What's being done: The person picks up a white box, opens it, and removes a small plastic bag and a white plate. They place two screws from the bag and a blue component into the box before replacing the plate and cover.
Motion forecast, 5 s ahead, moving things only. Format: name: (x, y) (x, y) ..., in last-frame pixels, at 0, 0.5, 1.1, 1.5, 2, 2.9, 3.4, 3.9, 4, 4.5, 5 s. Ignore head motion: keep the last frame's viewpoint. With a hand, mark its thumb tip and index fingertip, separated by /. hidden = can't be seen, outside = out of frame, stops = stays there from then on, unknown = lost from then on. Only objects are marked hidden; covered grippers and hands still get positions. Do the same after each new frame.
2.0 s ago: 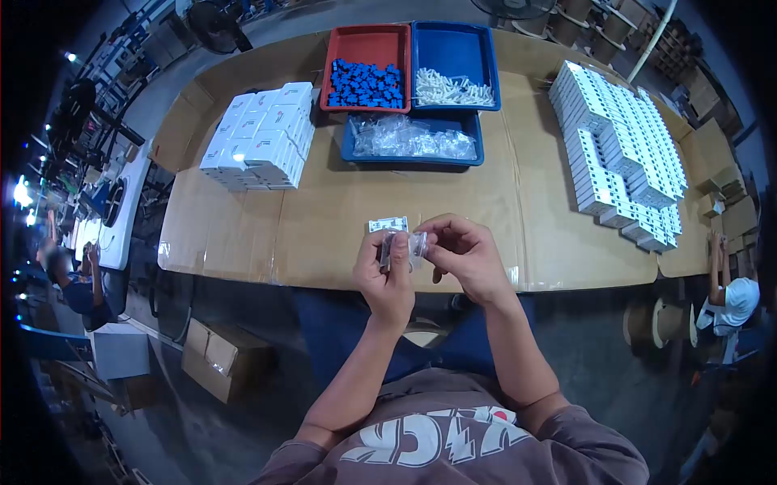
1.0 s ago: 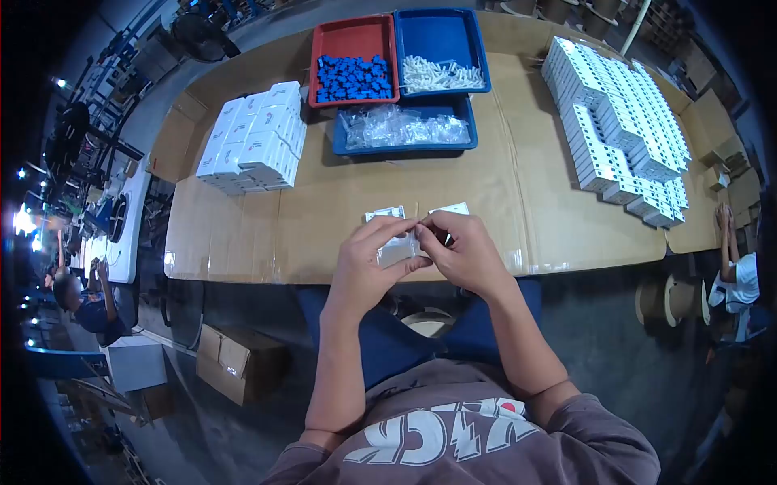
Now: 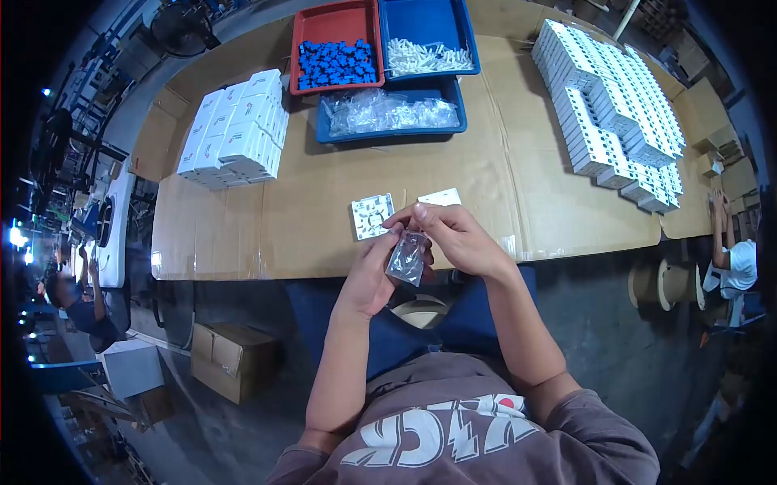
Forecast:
small clear plastic bag: (408, 258) (411, 262) (417, 265) (420, 258) (413, 245) (425, 241) (432, 242) (428, 247) (426, 247) (420, 195) (434, 238)
small metal screw: hidden hidden hidden hidden hidden hidden hidden (417, 44) (422, 78) (418, 169) hidden
left hand: (392, 228)/(415, 225) (395, 228)/(425, 235) (405, 229)/(430, 237) (408, 233)/(435, 242) (397, 217)/(424, 220) (419, 221)/(441, 239) (423, 223)/(445, 242) (426, 226)/(445, 246) (423, 226)/(441, 245) (401, 179)/(428, 181) (422, 214)/(440, 216)
right hand: (416, 207)/(392, 228) (413, 221)/(395, 252) (417, 228)/(414, 264) (426, 207)/(420, 246) (422, 184)/(406, 206) (436, 44)/(432, 41) (402, 36)/(398, 36) (416, 49)/(418, 46) (425, 79)/(425, 77) (430, 164)/(431, 162) (441, 218)/(436, 229)

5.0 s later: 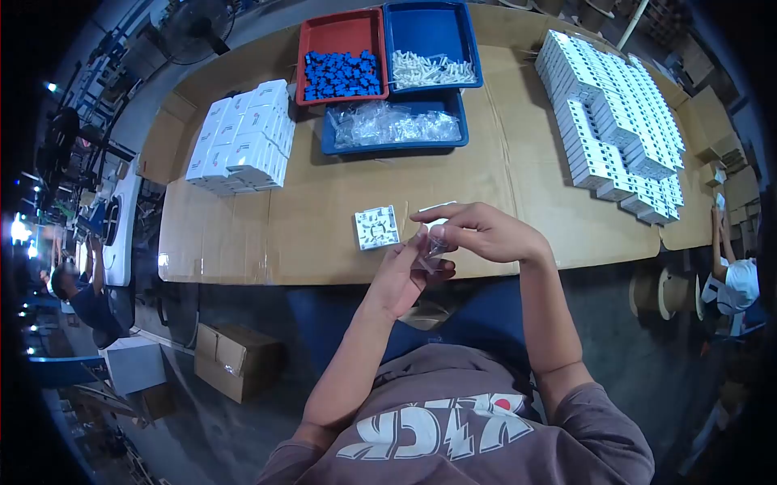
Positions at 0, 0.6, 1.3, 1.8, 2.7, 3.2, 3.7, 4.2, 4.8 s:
small clear plastic bag: (431, 253) (426, 253) (423, 201) (409, 186) (374, 217) (371, 209) (360, 221) (353, 217) (404, 188)
left hand: (421, 231)/(437, 232) (407, 233)/(433, 241) (413, 180)/(436, 198) (398, 169)/(422, 185) (360, 197)/(387, 208) (352, 188)/(382, 193) (342, 208)/(368, 209) (332, 204)/(361, 202) (383, 165)/(419, 169)
right hand: (437, 236)/(433, 245) (450, 190)/(446, 194) (413, 51)/(411, 52) (411, 52)/(411, 54) (405, 55)/(411, 52) (438, 43)/(439, 43) (407, 54)/(411, 51) (410, 44)/(415, 45) (434, 149)/(429, 145)

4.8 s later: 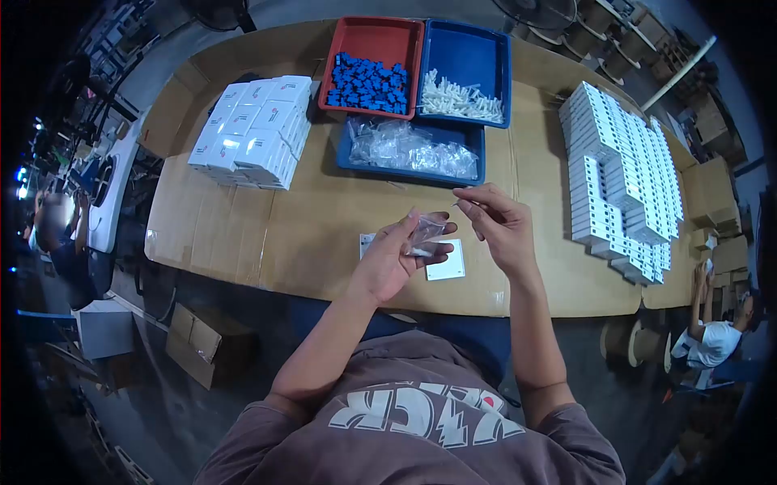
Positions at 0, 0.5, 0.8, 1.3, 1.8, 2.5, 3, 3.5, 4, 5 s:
small clear plastic bag: (425, 235) (423, 296) (426, 328) (426, 314) (422, 281) (392, 267) (423, 257) (430, 285) (420, 279) (410, 267)
white plastic wall anchor: hidden hidden hidden hidden hidden (484, 70) (451, 219) hidden hidden (403, 275)
left hand: (409, 210)/(442, 217) (411, 267)/(436, 271) (415, 298)/(445, 290) (410, 285)/(435, 287) (409, 256)/(439, 272) (371, 246)/(404, 254) (401, 234)/(438, 242) (411, 256)/(440, 260) (406, 255)/(429, 257) (396, 250)/(419, 260)
right hand: (464, 206)/(458, 199) (439, 283)/(433, 274) (440, 320)/(428, 312) (425, 322)/(412, 307) (475, 128)/(468, 126) (490, 65)/(490, 66) (464, 212)/(467, 206) (438, 281)/(433, 275) (428, 270)/(420, 265) (490, 106)/(489, 104)

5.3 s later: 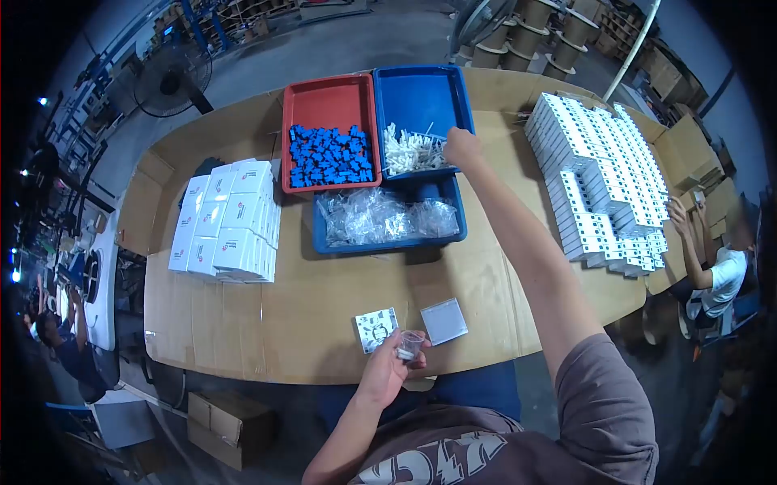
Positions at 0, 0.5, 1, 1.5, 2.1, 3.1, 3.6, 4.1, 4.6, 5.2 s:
small clear plastic bag: (409, 346) (398, 344) (384, 349) (381, 341) (391, 366) (384, 341) (377, 343) (366, 336) (368, 334) (379, 361)
white plastic wall anchor: (406, 354) (395, 354) (388, 354) (379, 354) hidden hidden hidden hidden hidden hidden
thin white cable tie: hidden hidden hidden hidden hidden hidden hidden (424, 129) (394, 305) hidden
left hand: (394, 332)/(419, 336) (379, 332)/(406, 334) (360, 338)/(388, 333) (354, 330)/(392, 318) (364, 347)/(396, 335) (361, 328)/(394, 324) (357, 332)/(387, 326) (339, 328)/(370, 317) (340, 326)/(376, 311) (361, 349)/(389, 338)
right hand: (452, 148)/(453, 142) (445, 136)/(452, 140) (458, 124)/(458, 130) (403, 295)/(396, 290) (392, 358)/(388, 352) (401, 260)/(396, 268) (428, 131)/(427, 127) (430, 137)/(432, 130) (417, 303)/(407, 295) (385, 353)/(385, 343)

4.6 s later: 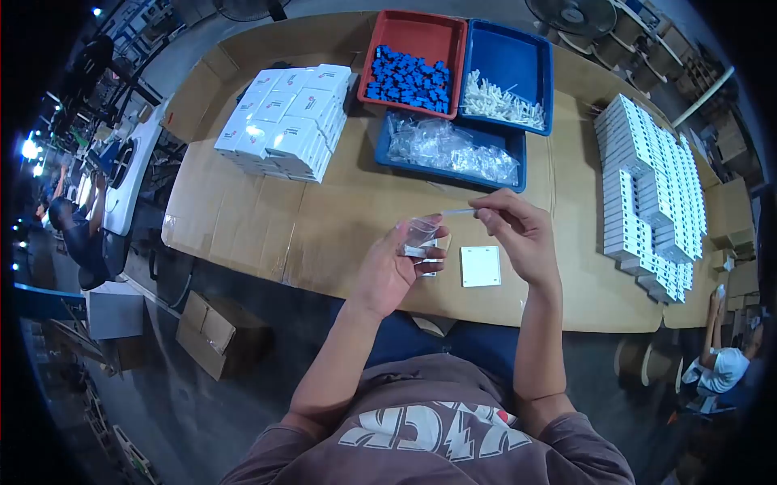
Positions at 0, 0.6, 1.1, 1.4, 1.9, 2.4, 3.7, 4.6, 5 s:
small clear plastic bag: (420, 238) (428, 263) (421, 264) (422, 251) (440, 236) (441, 241) (435, 261) (428, 257) (435, 259)
left hand: (395, 220)/(434, 218) (414, 245)/(442, 245) (401, 238)/(433, 243) (421, 248)/(431, 247) (429, 232)/(429, 225) (427, 231)/(430, 227) (430, 250)/(430, 243) (390, 229)/(415, 241) (424, 247)/(429, 246)
right hand: (483, 215)/(474, 205) (441, 252)/(444, 242) (441, 263)/(440, 254) (441, 255)/(448, 248) (453, 237)/(455, 216) (457, 239)/(456, 231) (441, 252)/(442, 247) (449, 257)/(448, 255) (449, 265)/(450, 256)

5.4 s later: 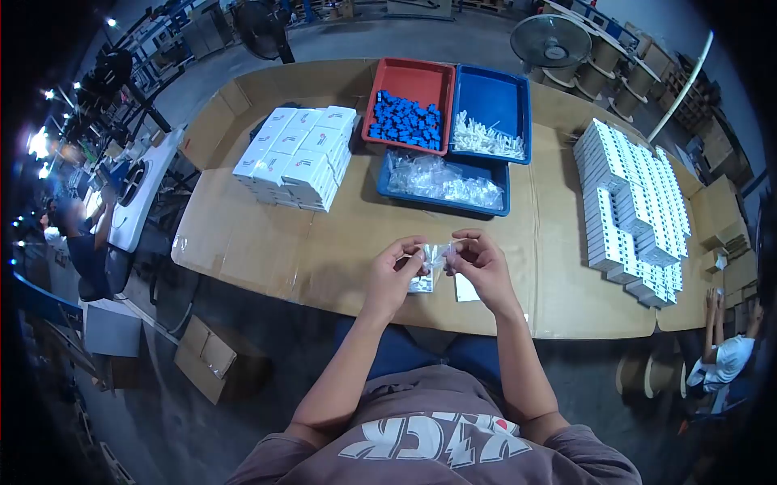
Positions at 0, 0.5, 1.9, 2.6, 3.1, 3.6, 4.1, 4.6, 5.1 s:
small clear plastic bag: (435, 258) (434, 259) (416, 263) (417, 263) (412, 272) (417, 273) (412, 274) stops
left hand: (422, 252)/(425, 248) (419, 252)/(420, 249) (412, 263)/(410, 249) (416, 267)/(417, 257) (403, 265)/(406, 266) (411, 275)/(413, 266) (403, 276)/(405, 266) (402, 282)/(401, 276) (400, 285)/(401, 274)
right hand: (452, 257)/(454, 234) (451, 256)/(451, 237) (427, 268)/(425, 251) (429, 269)/(423, 251) (425, 275)/(422, 263) (429, 274)/(426, 266) (424, 277)/(421, 269) (424, 281)/(424, 277) (425, 280)/(425, 278)

